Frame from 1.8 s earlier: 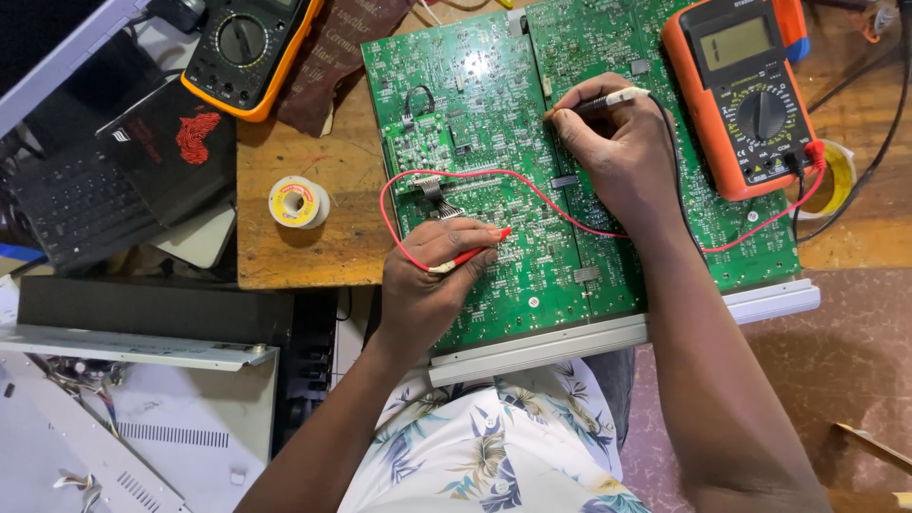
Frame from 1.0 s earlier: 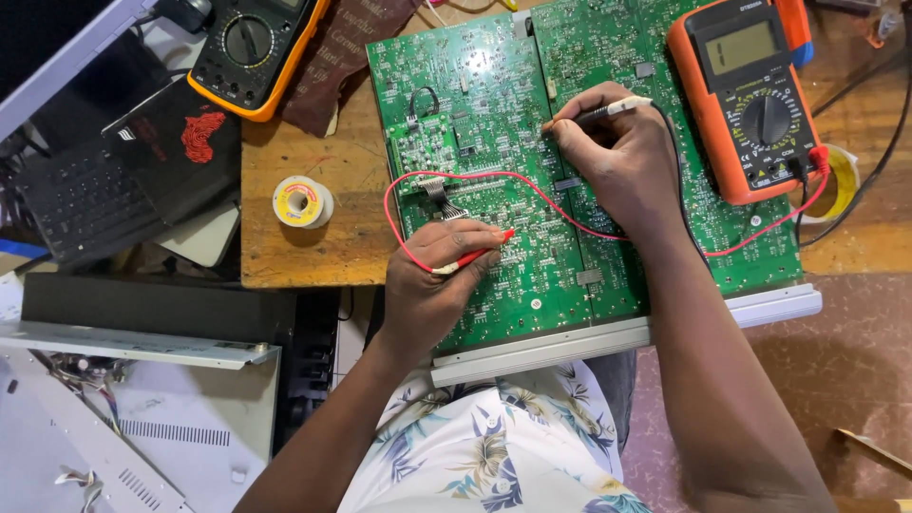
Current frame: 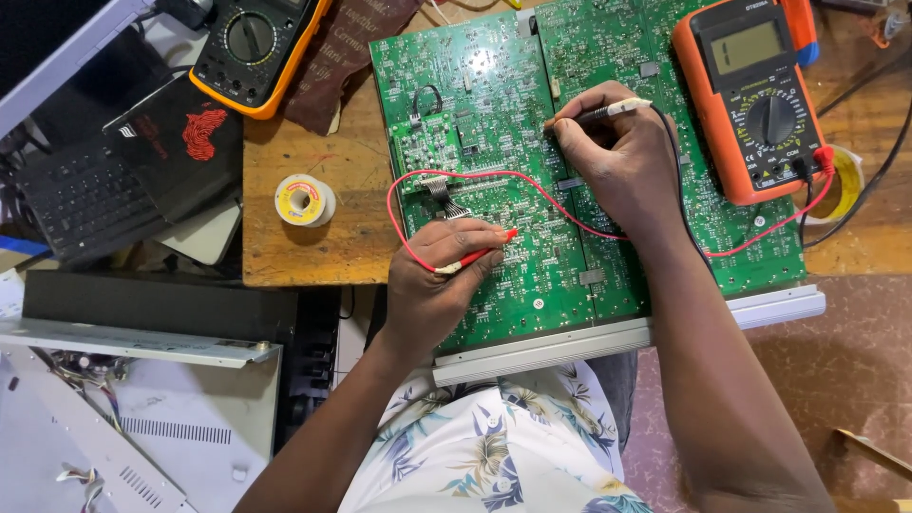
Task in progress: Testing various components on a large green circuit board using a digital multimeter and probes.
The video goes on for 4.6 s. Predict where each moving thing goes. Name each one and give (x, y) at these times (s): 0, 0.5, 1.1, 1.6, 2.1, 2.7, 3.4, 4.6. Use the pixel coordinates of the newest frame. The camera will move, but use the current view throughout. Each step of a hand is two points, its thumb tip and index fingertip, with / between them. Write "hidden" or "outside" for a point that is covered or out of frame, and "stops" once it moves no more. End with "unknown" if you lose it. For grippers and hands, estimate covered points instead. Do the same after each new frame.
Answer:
red multimeter probe: (475, 255) (474, 255) (476, 252) (434, 239) (410, 228) (453, 287) (428, 302) (466, 350)
black multimeter probe: (598, 113) (599, 114) (900, 291) (809, 335) (875, 365) (632, 294) (766, 270) (599, 366)
large green circuit board: (576, 180) (576, 180) (576, 180) (565, 188) (551, 197) stops
left hand: (503, 254)/(507, 242) (502, 252)/(507, 244) (504, 251)/(509, 242) (468, 243)/(471, 232) (442, 230)/(443, 218) (481, 287)/(484, 276) (450, 304)/(451, 312) (493, 351)/(498, 348)
right hand: (556, 123)/(562, 131) (556, 123)/(561, 133) (882, 266)/(891, 248) (791, 311)/(773, 301) (856, 324)/(840, 298) (621, 284)/(593, 264) (740, 261)/(723, 226) (566, 359)/(571, 350)

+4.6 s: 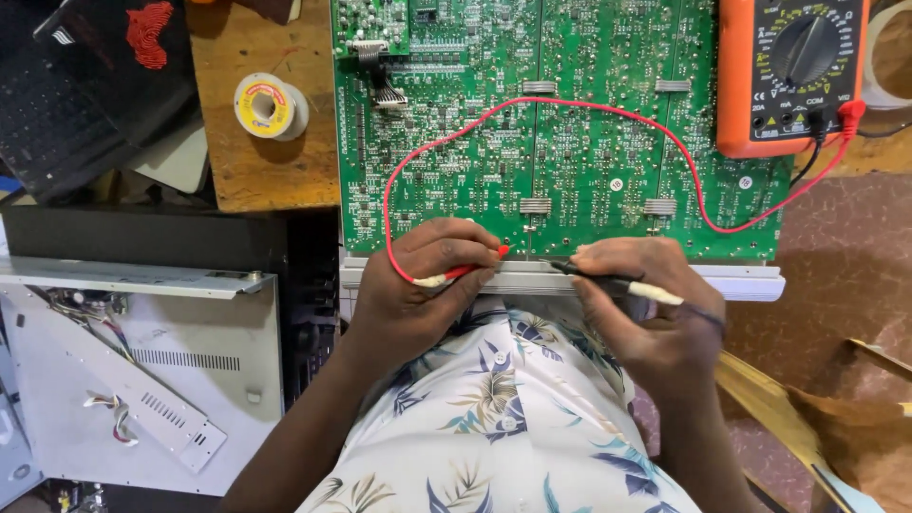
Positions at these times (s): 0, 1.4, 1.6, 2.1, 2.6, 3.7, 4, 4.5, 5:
red multimeter probe: (460, 269) (457, 246) (464, 209) (498, 180) (532, 167) (542, 160) stops
black multimeter probe: (614, 284) (655, 241) (651, 219) (678, 172) (666, 165) (668, 160) (668, 159) (671, 166) (677, 161)
left hand: (492, 270)/(497, 267) (493, 246)/(496, 239) (494, 205)/(505, 197) (527, 175)/(542, 158) (559, 163)/(577, 132) (570, 158)/(586, 128) stops
right hand: (576, 277)/(583, 267) (615, 224)/(614, 208) (614, 194)/(611, 179) (647, 154)/(642, 145) (637, 152)/(627, 143) (636, 149)/(628, 139) (635, 149)/(628, 139) (639, 153)/(627, 151) (642, 149)/(632, 146)

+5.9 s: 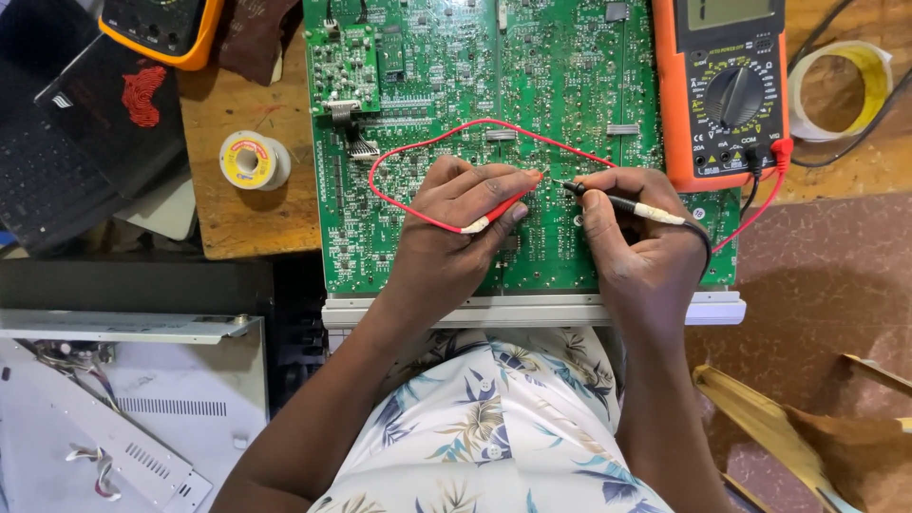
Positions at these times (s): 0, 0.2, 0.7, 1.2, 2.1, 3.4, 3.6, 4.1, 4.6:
black multimeter probe: (623, 202) (623, 203) (622, 199) (631, 199) (573, 191) (569, 188) (573, 192) (566, 190) (658, 223)
right hand: (592, 192)/(583, 188) (594, 192)/(582, 189) (593, 190)/(583, 193) (601, 189)/(590, 189) (557, 175)/(546, 174) (561, 187)/(546, 182) (560, 190)/(549, 184) (557, 193)/(546, 184) (626, 188)/(592, 190)

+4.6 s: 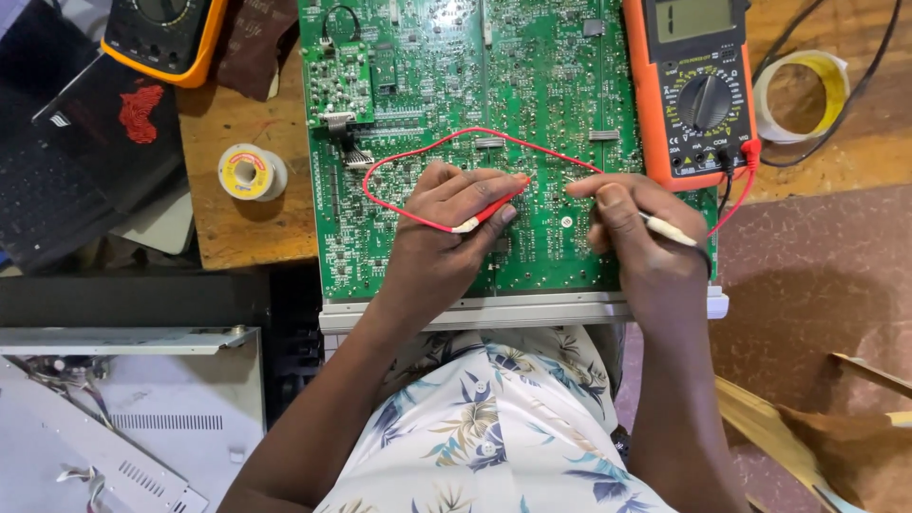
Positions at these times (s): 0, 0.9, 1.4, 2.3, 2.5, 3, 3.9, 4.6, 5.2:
black multimeter probe: (641, 219) (605, 204) (607, 203) (605, 203) stops
right hand: (609, 187)/(578, 190) (567, 188)/(559, 188) (567, 188)/(561, 187) (568, 186)/(562, 185) (567, 190)/(559, 188) (566, 185)/(562, 187) (568, 185)/(562, 181) (568, 184)/(565, 176) (569, 182)/(567, 174)

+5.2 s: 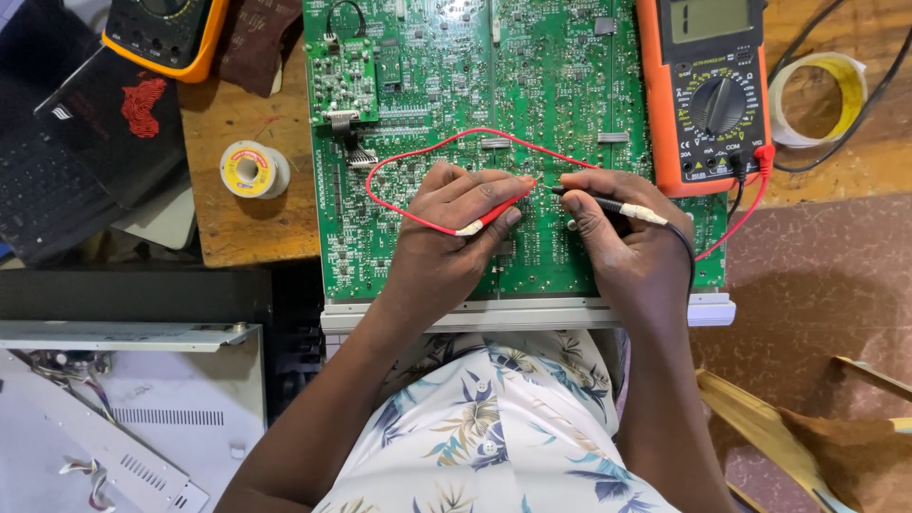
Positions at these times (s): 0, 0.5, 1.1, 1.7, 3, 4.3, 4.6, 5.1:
red multimeter probe: (496, 211) (494, 212) (485, 205) (493, 210) (490, 206) (482, 202) stops
black multimeter probe: (608, 202) (639, 182) (602, 197) (601, 191) (606, 189) (607, 189) (607, 189) (591, 194)
right hand: (576, 186)/(574, 178) (615, 171)/(614, 149) (582, 184)/(581, 168) (583, 179)/(579, 159) (592, 178)/(586, 167) (592, 182)/(585, 166) (592, 180)/(584, 167) (572, 186)/(566, 170)

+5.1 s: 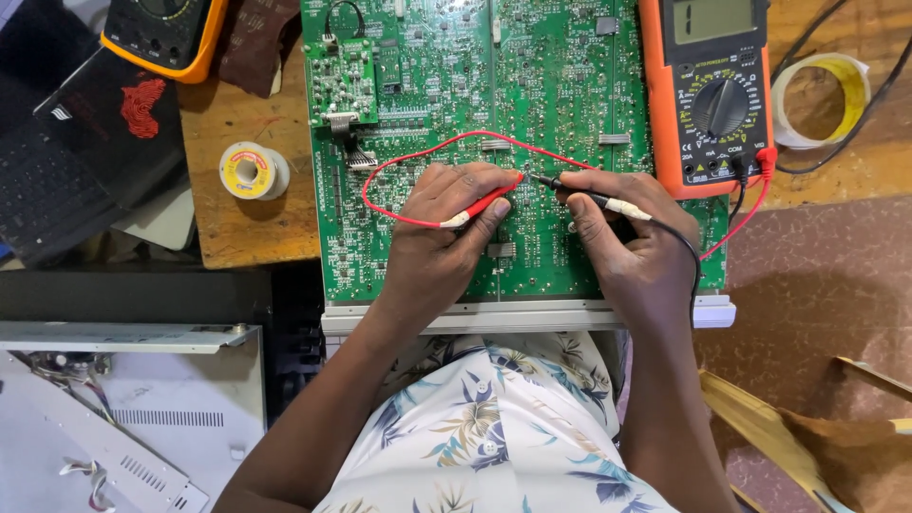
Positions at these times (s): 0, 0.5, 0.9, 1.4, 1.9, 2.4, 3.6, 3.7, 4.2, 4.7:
left hand: (509, 196)/(526, 176) (508, 197)/(524, 177) (502, 193)/(518, 173) (500, 194)/(513, 174) (499, 193)/(511, 176) (499, 193)/(513, 178) (494, 192)/(506, 180) stops
right hand: (573, 188)/(568, 173) (575, 191)/(569, 177) (567, 194)/(562, 178) (571, 190)/(563, 174) (567, 194)/(562, 174) (562, 195)/(553, 180) stops

